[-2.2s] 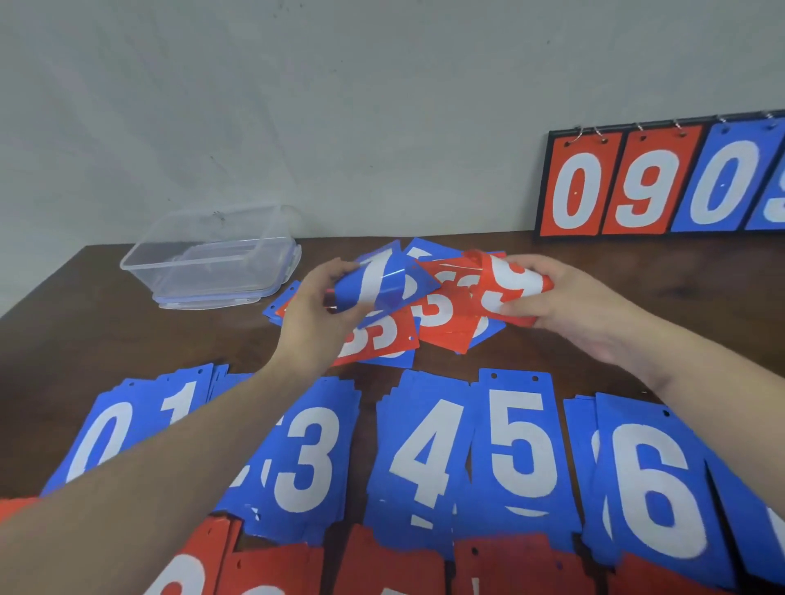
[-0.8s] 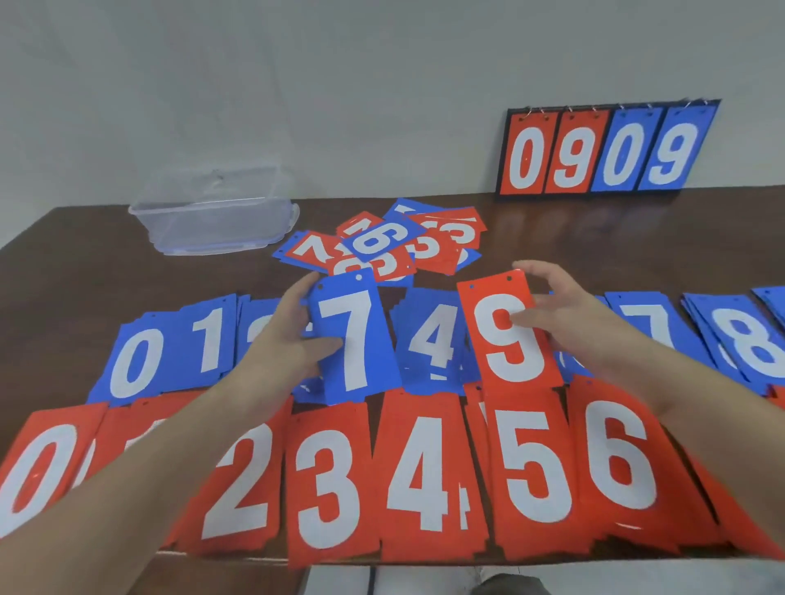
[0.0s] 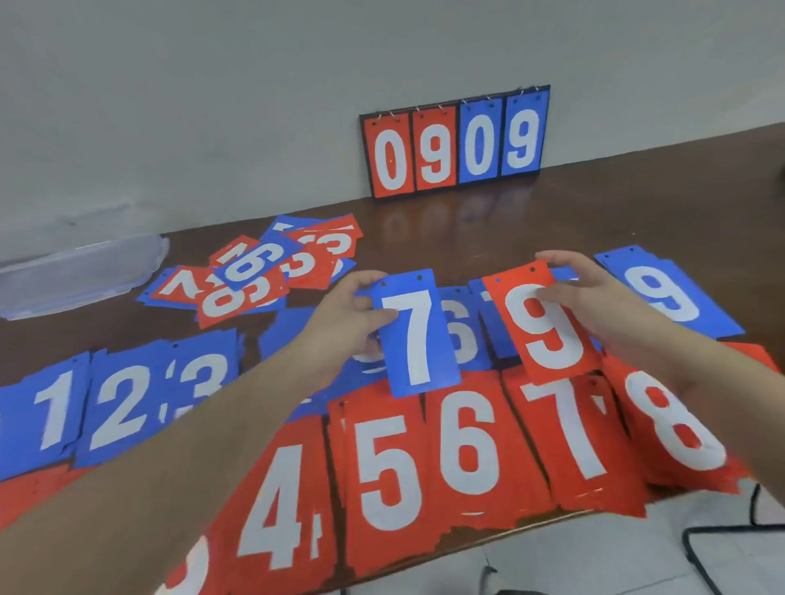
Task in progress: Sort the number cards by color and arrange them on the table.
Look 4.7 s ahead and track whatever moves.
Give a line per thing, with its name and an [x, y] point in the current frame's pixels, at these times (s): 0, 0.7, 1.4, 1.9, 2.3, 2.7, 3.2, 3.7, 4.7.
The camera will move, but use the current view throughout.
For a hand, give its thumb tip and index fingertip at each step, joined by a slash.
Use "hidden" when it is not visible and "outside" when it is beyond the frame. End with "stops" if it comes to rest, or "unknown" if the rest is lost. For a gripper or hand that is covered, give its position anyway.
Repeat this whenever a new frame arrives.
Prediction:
blue 7 card: [413, 332] [514, 309] stops
red 9 card: [541, 324] [695, 328] [755, 410] [755, 410] hidden hidden hidden hidden hidden
blue 6 card: [255, 260] [255, 260] [255, 260] [255, 260] [255, 260] [255, 260] [259, 262] [251, 284] [241, 283]
left hand: [394, 312]/[389, 283] [514, 287]/[515, 247] [514, 288]/[519, 264] [328, 347]/[330, 314] [222, 359]/[225, 334] [229, 301]/[227, 285] [244, 284]/[239, 268] [252, 283]/[230, 261] [235, 280]/[214, 258]
right hand: [536, 292]/[532, 257] [680, 296]/[670, 262] [703, 352]/[705, 327] [477, 338]/[478, 320] [355, 323]/[353, 310] [335, 277]/[330, 268] [310, 269]/[308, 267] [323, 259]/[325, 231] [343, 241]/[346, 206]

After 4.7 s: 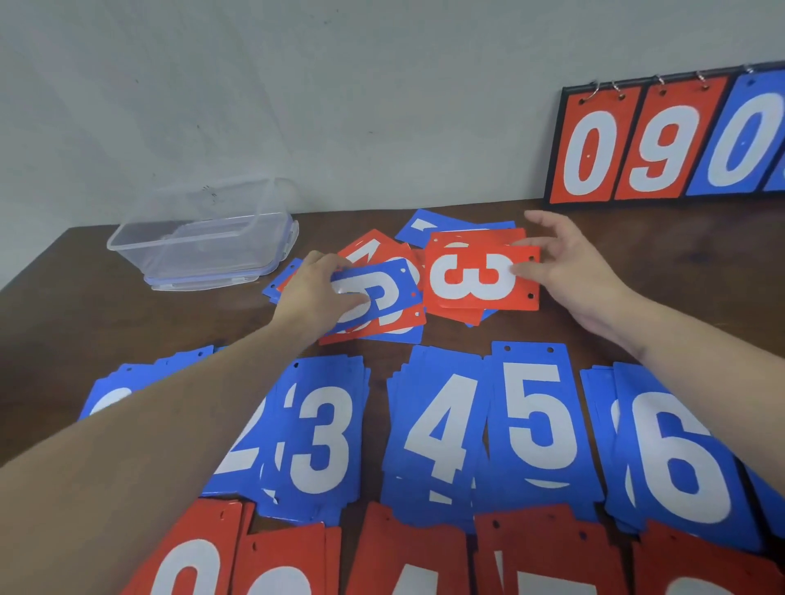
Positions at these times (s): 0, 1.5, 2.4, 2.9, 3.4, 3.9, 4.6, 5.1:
blue 6 card: [370, 293] [162, 433] [193, 578] [529, 480] [679, 442] [670, 442] stops
red 3 card: [478, 274] [341, 457] outside stops
red 3 card: hidden [487, 256] [487, 256] [487, 256] [487, 256] [487, 256] [487, 256] [454, 262]
left hand: [366, 291]/[346, 259] [148, 417]/[147, 376] [169, 531]/[154, 462] [474, 413]/[473, 380] [630, 391]/[624, 349] [479, 350]/[480, 329] [379, 307]/[353, 270] [370, 306]/[348, 281]
right hand: [508, 265]/[520, 217] [350, 406]/[334, 389] [349, 515]/[342, 485] [659, 427]/[653, 413] [748, 355]/[737, 345] [597, 332]/[587, 323] [456, 289]/[445, 253] [443, 291]/[458, 247]

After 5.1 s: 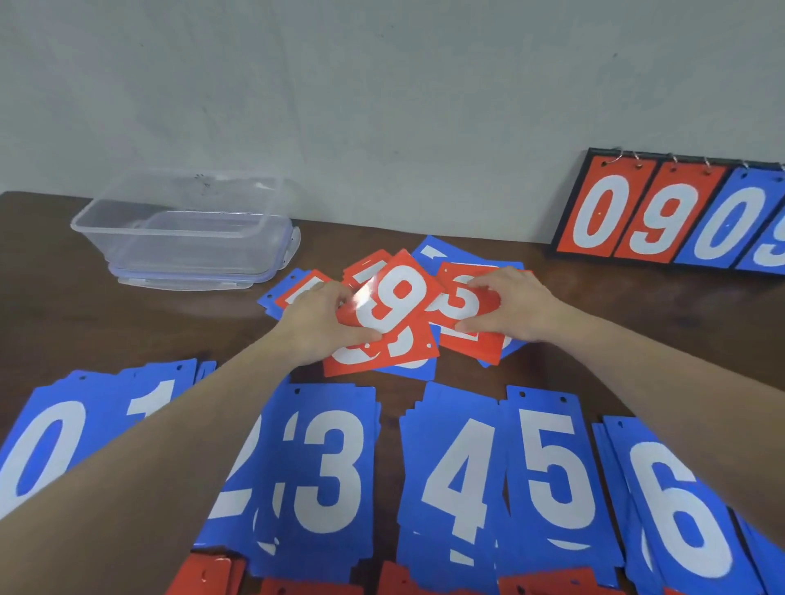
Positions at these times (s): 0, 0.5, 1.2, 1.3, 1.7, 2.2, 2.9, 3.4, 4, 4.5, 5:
red 6 card: [390, 298] [382, 290] [389, 278] [396, 288] [437, 330] [432, 399] outside outside outside outside outside
red 3 card: [464, 296] [472, 295] [535, 299] [545, 301] [574, 342] [606, 395] outside outside outside stops
left hand: [380, 333]/[353, 301] [366, 312]/[355, 297] [363, 272]/[365, 270] [365, 272]/[368, 271] [400, 319]/[404, 312] [401, 359]/[414, 345] outside/[192, 572] outside outside outside [644, 520]/[647, 497]
right hand: [454, 325]/[467, 280] [467, 326]/[479, 289] [538, 316]/[553, 270] [552, 316]/[564, 281] [610, 354]/[627, 294] [651, 375]/[630, 359] [455, 516]/[432, 487] outside [546, 533]/[541, 522] [761, 536]/[764, 528] [726, 477]/[731, 472]

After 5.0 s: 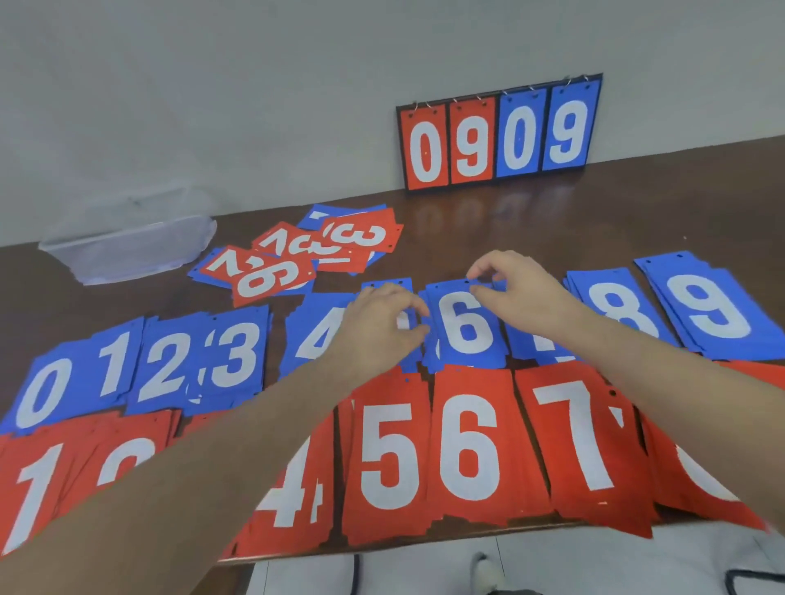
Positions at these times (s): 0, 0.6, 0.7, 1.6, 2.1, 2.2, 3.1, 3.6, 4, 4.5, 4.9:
red 6 card: [271, 278] [271, 278] [271, 278] [270, 279] [271, 282] [271, 282] [281, 253] [262, 333] [163, 421] [83, 523] [133, 509]
red 3 card: [359, 233] [359, 233] [359, 233] [358, 233] [366, 228] [366, 224] [416, 242] [386, 302] [306, 370] [200, 478] [209, 478]
left hand: [424, 327]/[426, 314] [336, 277]/[341, 271] [325, 272]/[328, 266] [286, 285]/[282, 250] [288, 289]/[286, 263] [288, 289]/[286, 266] [284, 222]/[279, 220] [254, 309]/[232, 272] [153, 393]/[131, 346] [57, 489]/[32, 444] [73, 477]/[57, 458]
right hand: [473, 289]/[468, 283] [419, 252]/[415, 246] [409, 249]/[405, 243] [362, 247]/[378, 222] [378, 239]/[379, 189] [378, 234]/[383, 188] [438, 228]/[437, 224] [405, 276]/[392, 268] [319, 333]/[307, 313] [200, 426]/[188, 411] [225, 408]/[222, 376]

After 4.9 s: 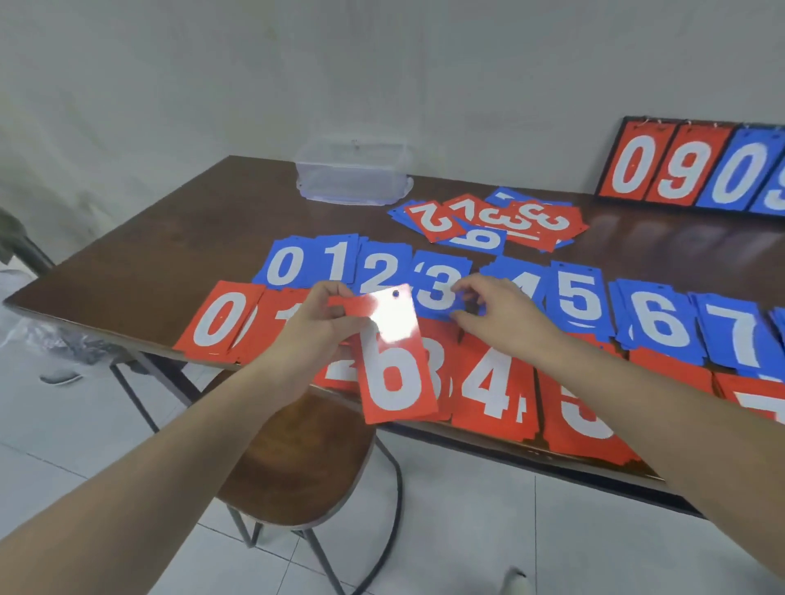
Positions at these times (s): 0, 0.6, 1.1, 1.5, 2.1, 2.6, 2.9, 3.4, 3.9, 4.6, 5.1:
red 6 card: [392, 358] [659, 396] [659, 416] stops
red 2 card: [434, 221] [434, 221] [434, 221] [434, 221] [437, 223] [436, 231] [441, 224] [455, 215] [446, 250] [338, 338] [333, 349]
red 3 card: [546, 218] [546, 218] [546, 218] [546, 218] [546, 218] [545, 219] [553, 217] [572, 199] [539, 252] [475, 301] [422, 355]
left hand: [371, 317]/[360, 300] [651, 349]/[668, 331] [617, 314]/[622, 302] [523, 259]/[524, 253] [462, 229]/[443, 206] [460, 233]/[449, 205] [460, 222]/[450, 203] [481, 174]/[460, 199] [457, 201]/[460, 213] [343, 281]/[351, 274] [339, 302]/[346, 287]
right hand: [452, 315]/[450, 291] [710, 311]/[713, 286] [684, 286]/[681, 265] [614, 256]/[607, 243] [559, 237]/[554, 227] [544, 233]/[563, 215] [543, 236]/[573, 201] [567, 203]/[586, 202] [571, 227]/[558, 226] [503, 270]/[497, 264] [425, 319]/[420, 302]

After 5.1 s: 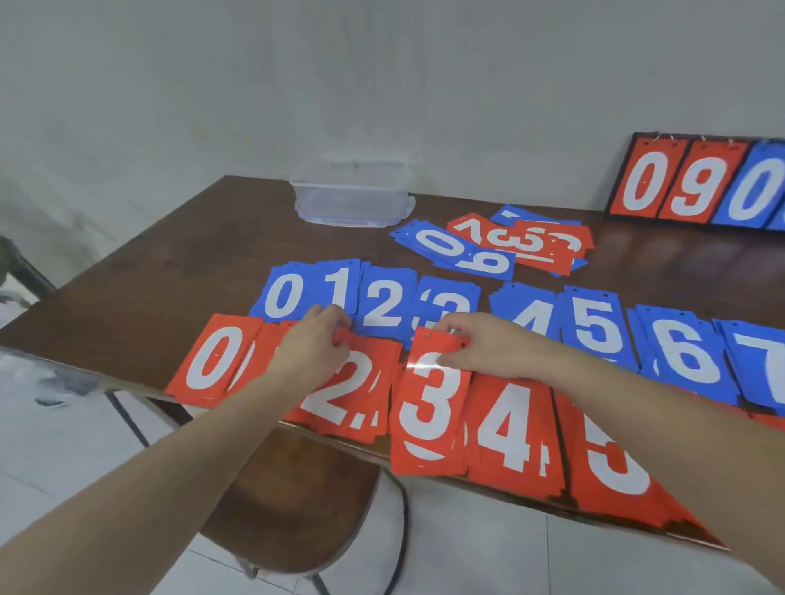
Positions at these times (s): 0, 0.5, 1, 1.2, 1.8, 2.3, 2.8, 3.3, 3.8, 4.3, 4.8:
red 3 card: [430, 393] [416, 404] stops
blue 0 card: [438, 242] [438, 242] [438, 242] [444, 243] [446, 246] [449, 246] [446, 245] [451, 240] [451, 237] [455, 234] [427, 250]
blue 6 card: [483, 261] [483, 261] [483, 261] [483, 261] [503, 250] [511, 254] [508, 260] [506, 261] [514, 246] [528, 246] [519, 258]
left hand: [341, 338]/[348, 321] [376, 300]/[378, 292] [445, 252]/[443, 242] [456, 258]/[448, 242] [464, 252]/[451, 233] [463, 249]/[449, 227] [460, 246]/[446, 231] [466, 245]/[454, 232] [469, 241]/[449, 225] [461, 210]/[448, 208] [418, 239]/[415, 208]
right hand: [435, 357]/[428, 337] [467, 321]/[461, 300] [544, 259]/[535, 248] [549, 253]/[544, 242] [522, 240]/[501, 249] [525, 259]/[507, 244] [503, 262]/[491, 240] [509, 258]/[492, 240] [512, 251]/[518, 240] [526, 225]/[534, 214] [519, 243]/[525, 224]

